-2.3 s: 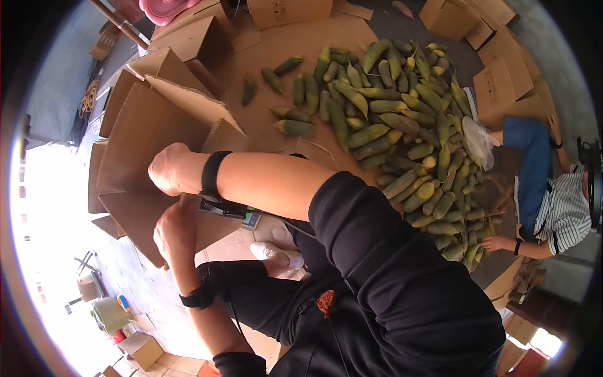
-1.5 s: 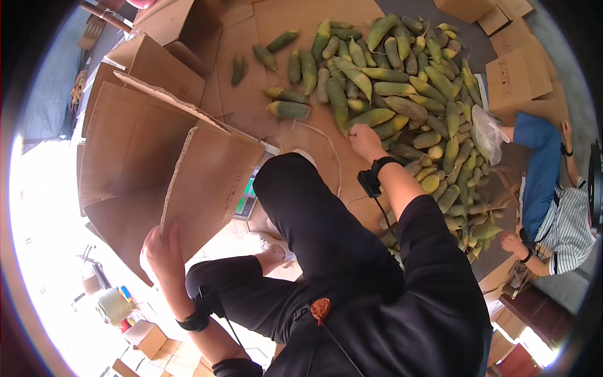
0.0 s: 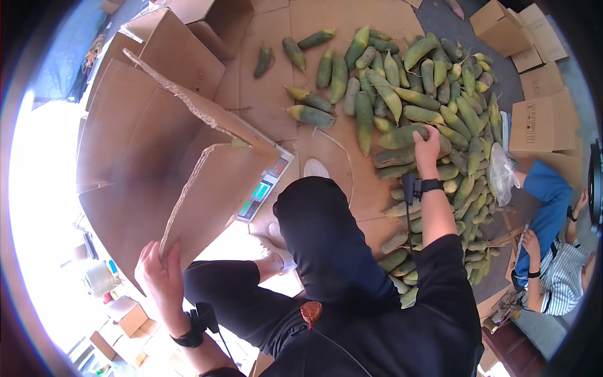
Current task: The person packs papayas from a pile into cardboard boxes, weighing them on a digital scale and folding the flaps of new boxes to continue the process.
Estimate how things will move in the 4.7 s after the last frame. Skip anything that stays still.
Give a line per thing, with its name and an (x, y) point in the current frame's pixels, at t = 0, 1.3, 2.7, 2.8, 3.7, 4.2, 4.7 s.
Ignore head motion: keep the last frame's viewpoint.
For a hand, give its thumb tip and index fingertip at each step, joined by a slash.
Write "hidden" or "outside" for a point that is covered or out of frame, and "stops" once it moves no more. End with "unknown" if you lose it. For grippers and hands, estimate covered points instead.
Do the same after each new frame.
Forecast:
green papaya: (417, 205) (417, 205) (417, 205) (417, 205) (417, 183) (397, 120) (160, 290)
left hand: (173, 245)/(167, 256) (176, 246)/(167, 243) (157, 245)/(152, 238) (158, 246)/(154, 239) (174, 245)/(168, 252) (176, 250)/(168, 256) (176, 245)/(167, 242)
right hand: (414, 136)/(424, 124) (217, 190)/(208, 198) (394, 213)/(393, 209) (396, 216)/(395, 214) (417, 188)/(426, 175) (458, 207)/(489, 129) (146, 225)/(146, 187)

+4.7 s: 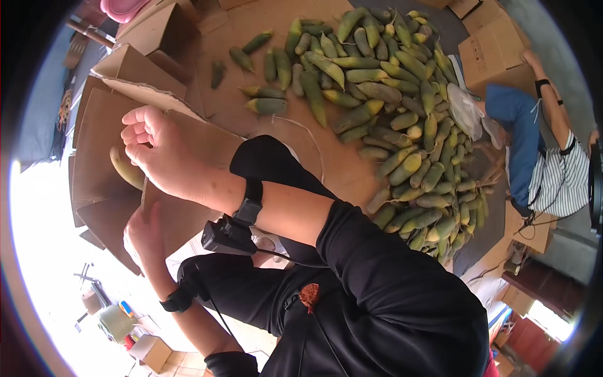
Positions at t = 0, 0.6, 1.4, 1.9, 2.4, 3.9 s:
green papaya: (406, 169) (406, 169) (406, 169) (401, 170) (398, 171) (128, 176)
right hand: (127, 150)/(128, 122) (315, 118)/(313, 116) (413, 156)/(413, 148) (413, 160)/(415, 155) (405, 160)/(404, 159) (100, 162)/(98, 159)

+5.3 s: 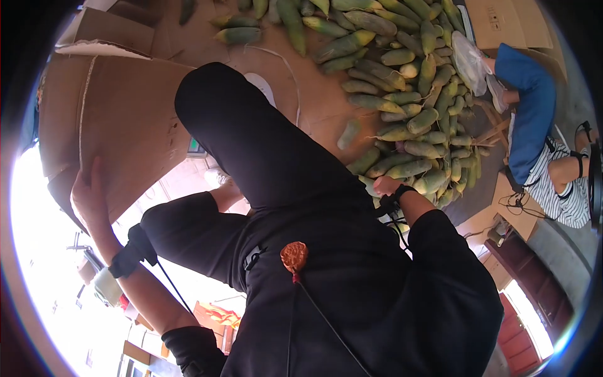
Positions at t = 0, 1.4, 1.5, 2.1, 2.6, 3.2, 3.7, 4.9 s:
green papaya: hidden (398, 193) (395, 194) (390, 196) (400, 147) hidden hidden hidden
left hand: (95, 159)/(91, 161) (212, 214)/(209, 207) (212, 216)/(208, 209) (130, 237)/(130, 234) (103, 218)/(106, 212) (103, 212)/(100, 199) (73, 234)/(66, 228) (80, 218)/(75, 211)
right hand: (377, 192)/(381, 192) (404, 186)/(406, 182) (403, 181)/(406, 177) (398, 184)/(400, 183) (423, 127)/(418, 131) unknown

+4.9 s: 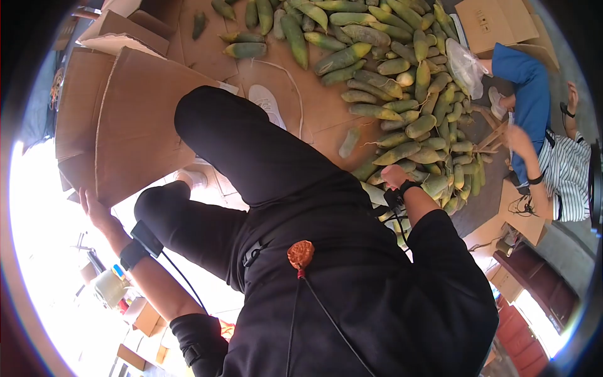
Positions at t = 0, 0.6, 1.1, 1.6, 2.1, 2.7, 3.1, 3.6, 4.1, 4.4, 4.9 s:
green papaya: (366, 168) (366, 168) (366, 168) (369, 163) (323, 106) (93, 49) (112, 97) hidden hidden hidden hidden
right hand: (384, 175)/(385, 180) (378, 160)/(378, 156) (384, 162)/(383, 158) (376, 168)/(373, 163) (324, 111)/(323, 91) unknown

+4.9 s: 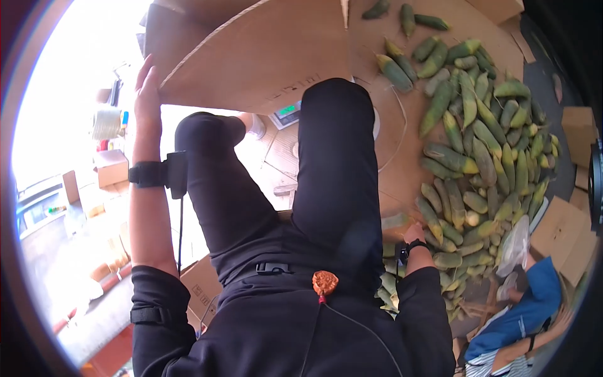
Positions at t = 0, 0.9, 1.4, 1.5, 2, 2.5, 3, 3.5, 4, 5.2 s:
green papaya: (394, 221) hidden hidden hidden (415, 171) hidden hidden hidden hidden hidden
green papaya: (422, 250) (422, 250) (422, 250) (422, 250) (422, 250) (422, 250) (422, 250) (422, 250) (422, 250) (418, 205)
left hand: (151, 67)/(152, 55) (136, 92)/(144, 76) (165, 100)/(177, 88) (163, 100)/(176, 88) (170, 97)/(180, 88) (173, 96)/(183, 87) (177, 98)/(184, 90) (175, 98)/(184, 91) stops
right hand: (407, 233)/(410, 230) (396, 225)/(396, 227) (394, 225)/(390, 226) (393, 228)/(390, 228) (441, 194)/(441, 180) unknown

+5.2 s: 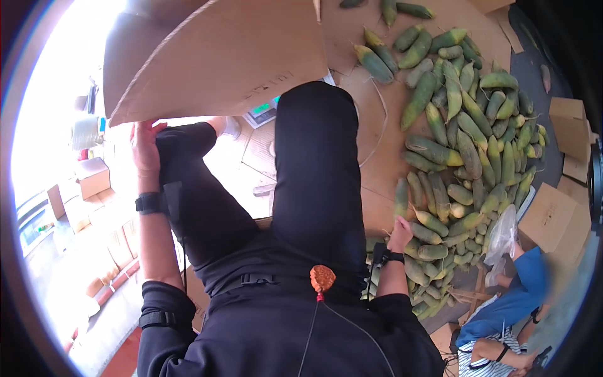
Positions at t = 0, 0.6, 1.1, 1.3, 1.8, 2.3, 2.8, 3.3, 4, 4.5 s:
green papaya: (401, 199) (457, 66) (150, 49) hidden hidden hidden hidden hidden hidden hidden
green papaya: (416, 189) (416, 189) (416, 189) (416, 189) (416, 189) (416, 189) (416, 189) (410, 180) (374, 194) (390, 178)
right hand: (397, 220)/(399, 214) (483, 147)/(484, 126) (389, 44)/(383, 22) (403, 139)/(401, 128) (391, 214)/(388, 211) (400, 206)/(398, 204) (407, 196)/(412, 191) (400, 189)/(417, 177) (372, 200)/(382, 189) (383, 180)/(394, 168)

